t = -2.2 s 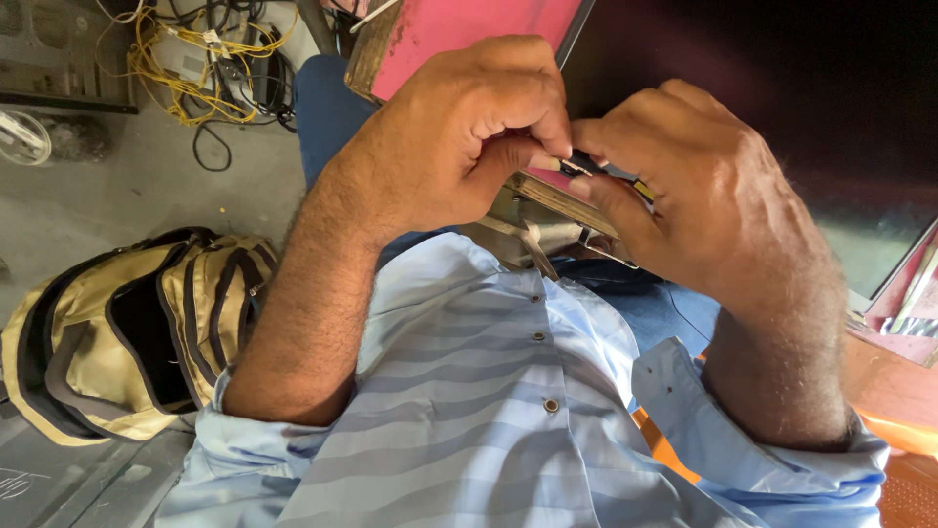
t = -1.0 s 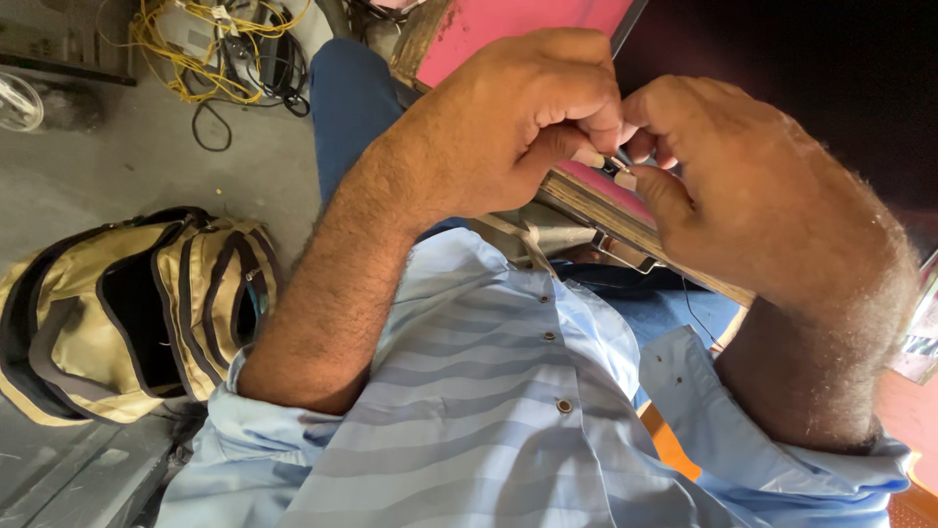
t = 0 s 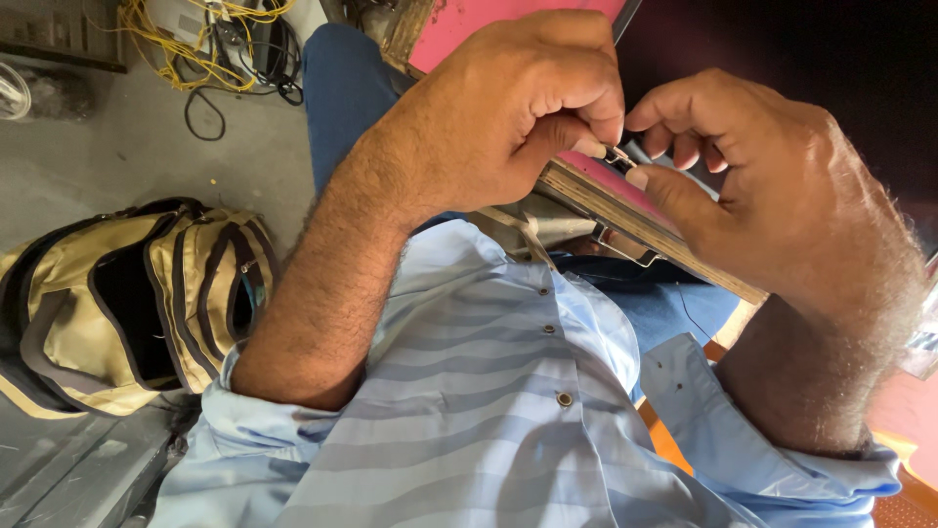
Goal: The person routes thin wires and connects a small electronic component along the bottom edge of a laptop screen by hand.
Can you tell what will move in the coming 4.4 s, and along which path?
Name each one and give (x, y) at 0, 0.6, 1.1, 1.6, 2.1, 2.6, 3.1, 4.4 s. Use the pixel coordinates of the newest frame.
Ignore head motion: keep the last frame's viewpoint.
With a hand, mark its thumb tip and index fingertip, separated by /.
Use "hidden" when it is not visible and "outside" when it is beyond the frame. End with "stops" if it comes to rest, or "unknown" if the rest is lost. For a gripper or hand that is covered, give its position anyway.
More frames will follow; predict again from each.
laptop screen panel: (828, 51) (823, 48) (832, 48) (833, 36) (829, 29) (773, 15) (736, 4) (667, 20)
left hand: (580, 139)/(582, 134) (577, 133)/(577, 134) (541, 200)/(562, 173) (576, 240)/(544, 217) (582, 175)/(571, 112) (583, 166)/(581, 101) (580, 166)/(575, 104) (581, 161)/(571, 104)
right hand: (644, 180)/(643, 125) (640, 183)/(648, 124) (641, 169)/(641, 125) (641, 159)/(640, 118) (640, 162)/(639, 129) (634, 161)/(645, 132) (619, 151)/(623, 125) (614, 147)/(611, 120)

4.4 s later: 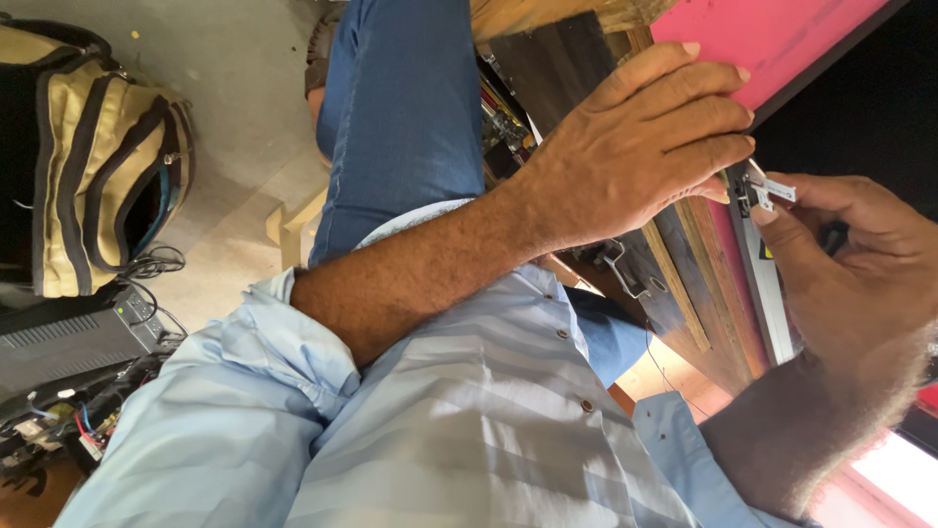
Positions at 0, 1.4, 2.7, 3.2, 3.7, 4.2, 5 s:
laptop screen panel: (887, 117) (898, 126) outside outside outside outside outside
left hand: (709, 203)/(738, 148) (709, 194)/(747, 148) (732, 238)/(760, 223) (899, 392)/outside (922, 423)/outside (916, 435)/outside (885, 399)/outside
right hand: (756, 205)/(773, 180) (715, 218)/(765, 207) (741, 254)/(789, 234) (894, 367)/outside (881, 405)/outside (896, 412)/outside (842, 402)/outside

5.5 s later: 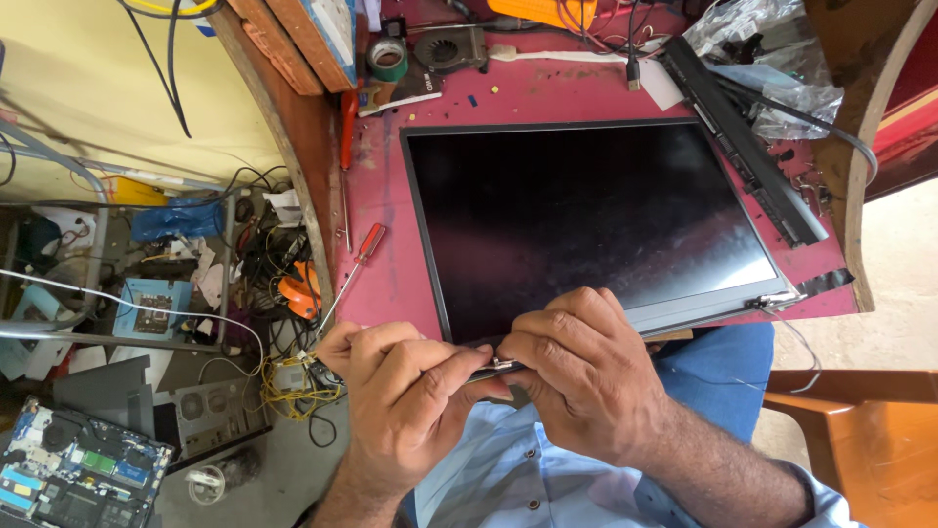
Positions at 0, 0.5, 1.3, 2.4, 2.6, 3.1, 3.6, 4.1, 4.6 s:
laptop screen panel: (579, 232) (579, 230) (587, 226) (540, 216) (533, 219) (546, 218) (573, 211) (594, 216) (594, 215)
small black hinge cover: hidden hidden hidden hidden hidden hidden (606, 446) (609, 407) (584, 396)
left hand: (509, 384)/(486, 352) (481, 364)/(471, 344) (468, 346)/(451, 337) (440, 352)/(447, 320) (441, 359)/(447, 319) (467, 358)/(444, 305) (472, 343)/(464, 320) (472, 345)/(461, 312) (481, 337)/(471, 317)
right hand: (504, 378)/(505, 344) (505, 380)/(504, 336) (486, 355)/(481, 331) (477, 336)/(468, 323) (471, 335)/(462, 319) (530, 393)/(531, 349) (598, 470)/(573, 447) (609, 425)/(590, 396) (580, 413)/(560, 391)

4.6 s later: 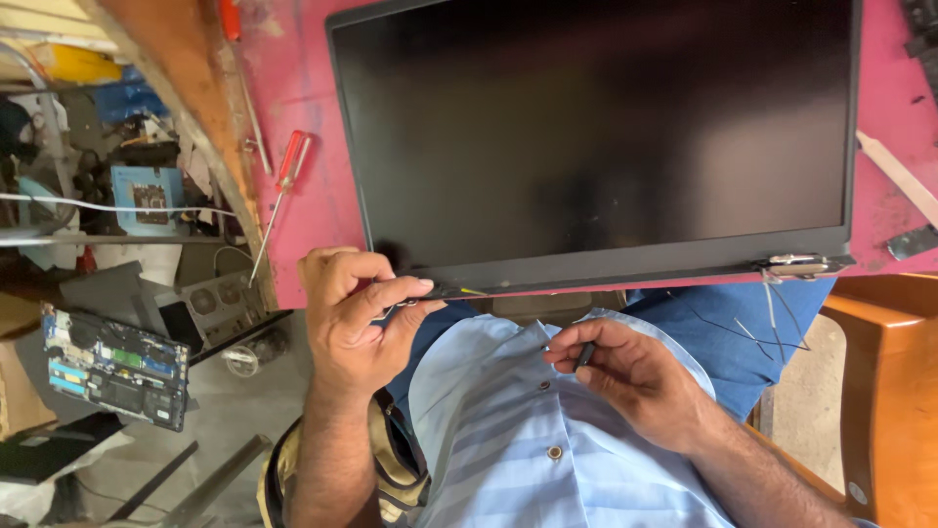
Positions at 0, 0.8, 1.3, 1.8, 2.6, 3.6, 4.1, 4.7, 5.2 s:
laptop screen panel: (601, 132) (530, 143) stops
small black hinge cover: (585, 355) (567, 372) (552, 370) (551, 372) (557, 372) (595, 347) (669, 273) (657, 237) (659, 253)
thin antenna wires: (777, 320) (777, 320) (777, 320) (777, 320) (777, 320) (777, 320) (725, 296) (711, 308) (711, 308)
left hand: (446, 299)/(425, 279) (398, 339)/(319, 278) (523, 405)/(496, 390) (532, 393)/(509, 378) (549, 392)/(529, 372) (602, 350)/(594, 328) (666, 282)/(668, 261) (663, 248)/(655, 225) (654, 267)/(650, 241)
right hand: (579, 375)/(555, 347) (567, 391)/(566, 306) (557, 390)/(561, 311) (570, 376)/(540, 346) (583, 367)/(553, 345) (663, 391)/(661, 372) (707, 302)/(732, 288) (722, 319)/(761, 300) (675, 297)/(697, 280)

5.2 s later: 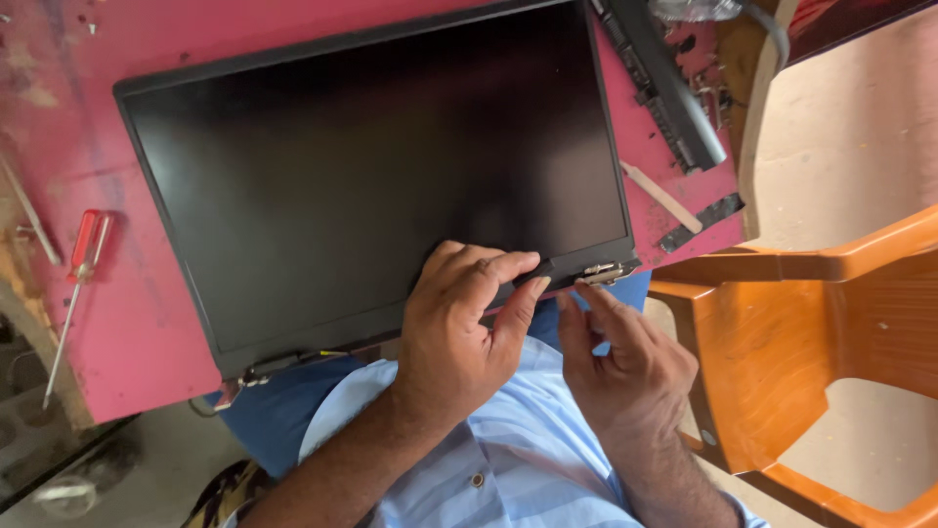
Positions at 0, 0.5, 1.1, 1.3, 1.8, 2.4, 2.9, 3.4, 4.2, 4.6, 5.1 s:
laptop screen panel: (388, 183) (388, 183) (388, 183) (388, 183) (372, 177) (354, 187) (359, 187) (364, 198) (373, 193) (373, 149) (373, 149)
small black hinge cover: (539, 267) (544, 299) (541, 282) (544, 285) (551, 315) (545, 315) (546, 314) (542, 316) (529, 313) (549, 286) (571, 272)
metal tweezers: (661, 197) (652, 193) (650, 185) (652, 187) (619, 229) (574, 285) (567, 282) (550, 278) (640, 353) (681, 285) (677, 269)
left hand: (538, 281)/(529, 258) (544, 310)/(534, 288) (539, 295)/(537, 278) (538, 299)/(541, 279) (539, 340)/(545, 317) (535, 339)/(536, 314) (535, 339)/(531, 314) (529, 348)/(527, 319) (516, 342)/(519, 315) (543, 310)/(537, 294) (560, 278)/(561, 271)
right hand: (561, 302)/(576, 284) (647, 190)/(651, 161) (652, 196)/(659, 171) (650, 192)/(655, 171) (667, 325)/(639, 276) (591, 305)/(594, 289) (582, 298)/(582, 279) (572, 295)/(569, 277) (636, 340)/(629, 303) (683, 298)/(680, 270) (663, 265)/(667, 241)

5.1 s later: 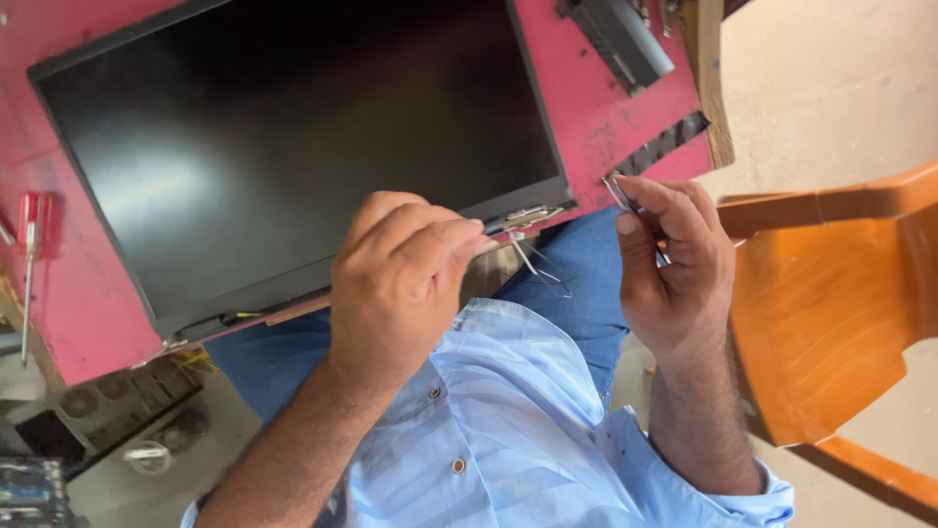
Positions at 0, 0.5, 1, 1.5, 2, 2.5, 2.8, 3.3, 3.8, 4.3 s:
small black hinge cover: (491, 229) (466, 233) (440, 236) (419, 244) (417, 243) (415, 243) (423, 245) hidden hidden hidden
metal tweezers: (633, 214) (629, 262) (603, 244) (593, 230) stops
left hand: (485, 237)/(474, 229) (506, 233)/(493, 223) (496, 219)/(488, 207) (481, 221)/(459, 214) (480, 223)/(457, 219) (477, 220)/(454, 213) (479, 219)/(454, 212) (483, 220)/(474, 201) (477, 221)/(469, 212) (483, 228)/(478, 212)
right hand: (626, 212)/(624, 183) (553, 268)/(584, 231) (572, 216)/(570, 186) (558, 212)/(559, 193) (558, 219)/(555, 206) (554, 215)/(555, 204) (552, 209)/(555, 207) (553, 211)/(556, 204) (548, 218)/(553, 205) (549, 218)/(556, 213)

